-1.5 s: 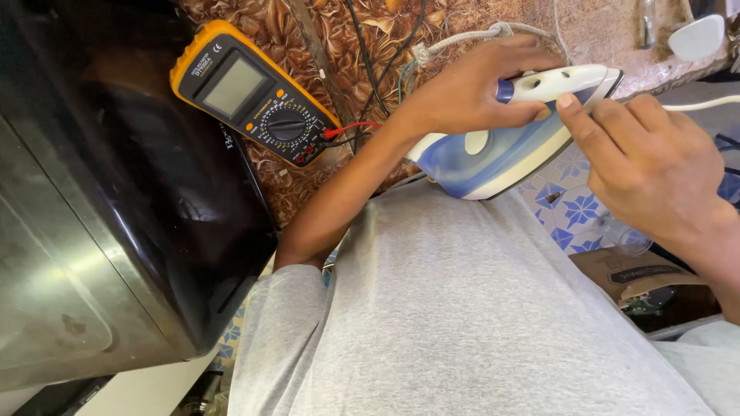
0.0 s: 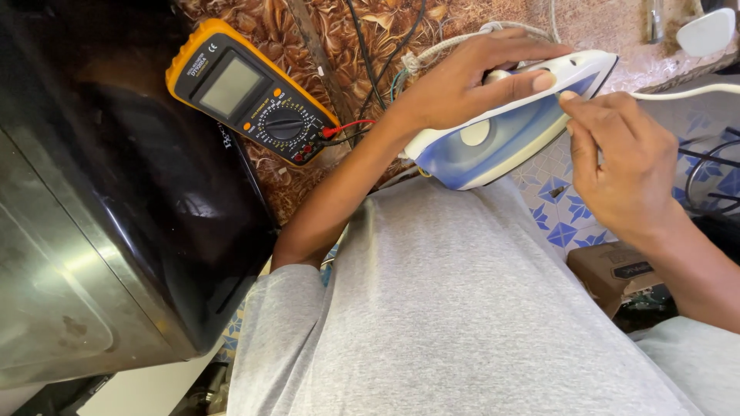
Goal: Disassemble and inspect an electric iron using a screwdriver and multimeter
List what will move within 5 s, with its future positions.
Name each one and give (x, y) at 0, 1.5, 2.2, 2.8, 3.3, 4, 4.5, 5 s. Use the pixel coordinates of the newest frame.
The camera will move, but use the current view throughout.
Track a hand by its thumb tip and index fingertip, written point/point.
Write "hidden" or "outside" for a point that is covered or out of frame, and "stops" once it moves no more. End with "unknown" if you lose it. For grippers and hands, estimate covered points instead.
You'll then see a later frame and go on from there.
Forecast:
left hand: (543, 81)/(568, 52) (531, 79)/(567, 43) (533, 86)/(566, 52) (536, 78)/(565, 47) (532, 75)/(563, 44) stops
right hand: (579, 119)/(569, 97) (563, 118)/(551, 96) (593, 120)/(562, 99) (575, 105)/(559, 95) (578, 107)/(557, 90) (579, 99)/(560, 87) (600, 127)/(579, 107) (601, 95)/(581, 88)

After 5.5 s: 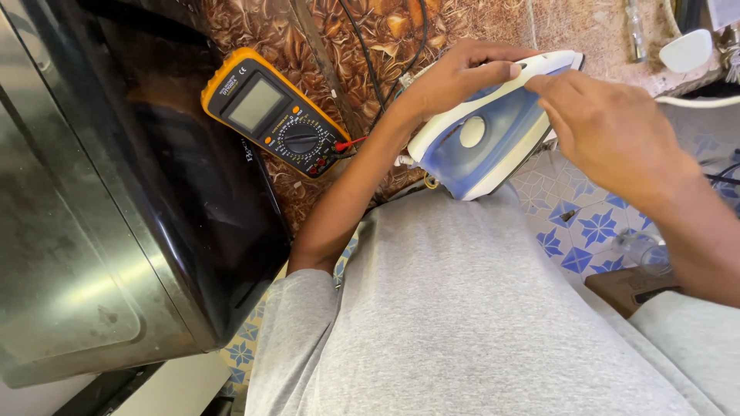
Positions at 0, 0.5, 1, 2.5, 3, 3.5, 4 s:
blue and white electric iron: (493, 129) (494, 130) (490, 134) (483, 116) (481, 100) (509, 113) (459, 133)
dark-handled screwdriver: hidden hidden hidden (561, 117) (533, 146) (547, 180) (532, 222)
round white temperature dial: (472, 132) (473, 133) (468, 138) (461, 124) (470, 101) hidden hidden
left hand: (508, 74)/(535, 59) (516, 78)/(537, 62) (510, 83)/(534, 63) (487, 60)/(508, 45) (447, 13)/(458, 16) (475, 119)/(526, 27) (479, 57)/(439, 72)
right hand: (550, 104)/(538, 81) (556, 111)/(534, 92) (564, 105)/(538, 90) (526, 126)/(557, 68) (520, 121)/(510, 88) (512, 168)/(532, 98) (488, 216)/(489, 180)

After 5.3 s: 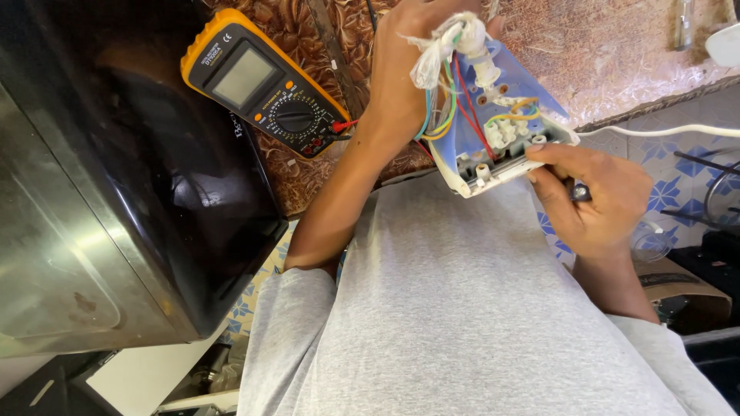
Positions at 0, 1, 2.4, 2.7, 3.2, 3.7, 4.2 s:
blue and white electric iron: (491, 110) (498, 97) hidden (524, 64) (545, 47) (540, 45) (537, 47)
dark-handled screwdriver: (578, 192) (600, 188) (649, 66) (637, 126) (553, 73) (544, 90) (547, 101)
round white temperature dial: hidden hidden hidden (512, 60) (542, 41) stops
right hand: (529, 168)/(540, 153) (546, 149)/(563, 136) (628, 56)/(637, 25) (622, 110)/(603, 91) (559, 124)/(562, 73) (556, 112)/(539, 86) (549, 117)/(543, 85)

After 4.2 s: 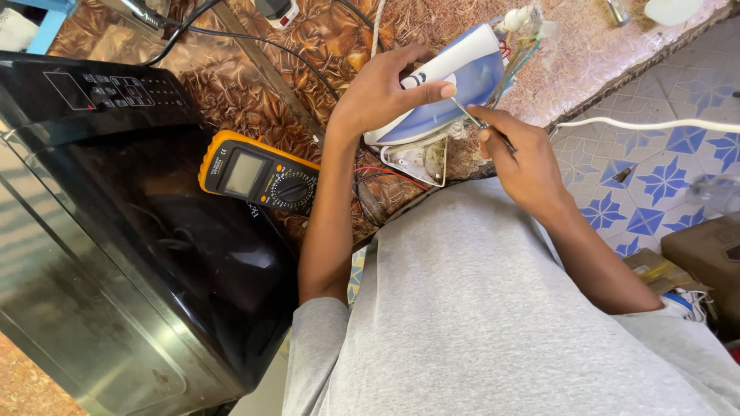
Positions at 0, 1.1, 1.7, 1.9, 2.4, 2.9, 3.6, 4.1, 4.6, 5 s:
blue and white electric iron: (451, 88) (450, 86) (447, 88) (448, 86) (442, 83) (446, 91) (431, 92) (424, 95) stops
dark-handled screwdriver: (481, 125) (481, 146) (480, 139) (479, 138) (464, 103) hidden hidden (450, 120) (431, 125) (451, 122)
round white temperature dial: (449, 83) (450, 82) (447, 82) (449, 81) (443, 79) (438, 87) (432, 98) hidden hidden hidden
left hand: (451, 94)/(432, 65) (453, 96)/(435, 65) (451, 99)/(432, 56) (450, 97)/(434, 57) (447, 97)/(431, 56) (438, 114)/(439, 70) (422, 80)/(428, 74) (419, 80)/(417, 81) stops
right hand: (488, 137)/(472, 113) (479, 132)/(469, 112) (481, 123)/(470, 106) (479, 122)/(468, 105) (475, 121)/(464, 98) (461, 109)/(470, 102) (457, 120)/(464, 114) (452, 132)/(460, 122) (433, 137)/(437, 131) (451, 135)/(453, 119)

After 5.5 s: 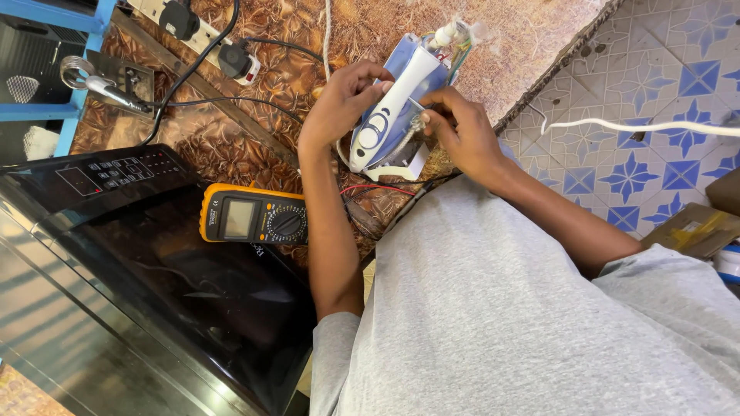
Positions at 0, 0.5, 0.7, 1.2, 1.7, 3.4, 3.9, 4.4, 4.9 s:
blue and white electric iron: (399, 102) (399, 102) (396, 99) (406, 95) (423, 81) (391, 82) (391, 82) (391, 82) (444, 51)
dark-handled screwdriver: (421, 109) (417, 104) (421, 105) (432, 109) (449, 95) (453, 119) (445, 121) (500, 36) hidden
round white temperature dial: (383, 84) (381, 81) (351, 52) (361, 72) (354, 90) hidden (273, 124) stops
left hand: (389, 88)/(393, 84) (381, 92)/(386, 77) (351, 57)/(357, 58) (358, 74)/(365, 82) (358, 101)/(351, 90) unknown
right hand: (420, 116)/(420, 104) (415, 113)/(413, 98) (416, 115)/(423, 97) (426, 118)/(419, 104) (443, 98)/(437, 83) (458, 130)/(443, 110) (452, 133)/(437, 114) (496, 45)/(486, 1) (500, 3)/outside

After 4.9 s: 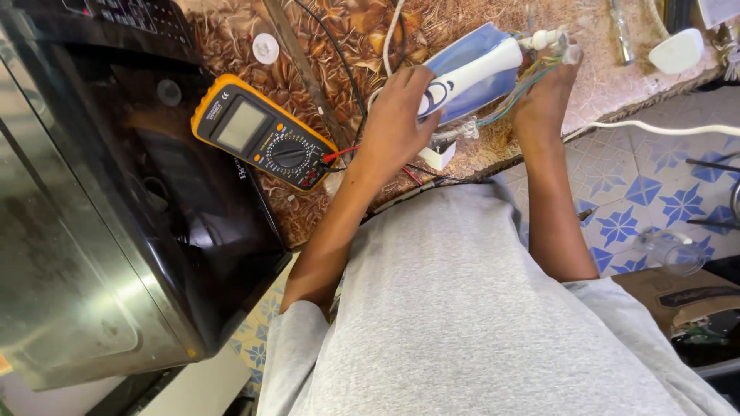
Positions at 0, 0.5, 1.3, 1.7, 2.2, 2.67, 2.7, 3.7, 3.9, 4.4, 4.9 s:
blue and white electric iron: (468, 76) (455, 90) (450, 79) (439, 79) (433, 79) (451, 87) (453, 88) (490, 75) (486, 79) (476, 75) (492, 67)
left hand: (435, 110)/(433, 81) (425, 103)/(411, 71) (418, 71)/(407, 70) (399, 67)/(396, 59) (386, 62)/(386, 53) (395, 71)/(393, 54) (395, 72)/(393, 55) (391, 139)/(387, 91) (386, 141)/(379, 95) (383, 131)/(376, 88) (408, 170)/(389, 95)
right hand: (527, 64)/(536, 39) (537, 56)/(541, 37) (495, 108)/(498, 53) (481, 111)/(495, 39) (473, 114)/(495, 43) (488, 142)/(522, 60) (489, 143)/(524, 62) (546, 129)/(546, 75) (547, 134)/(544, 77) (540, 114)/(537, 63) (563, 98)/(556, 50)

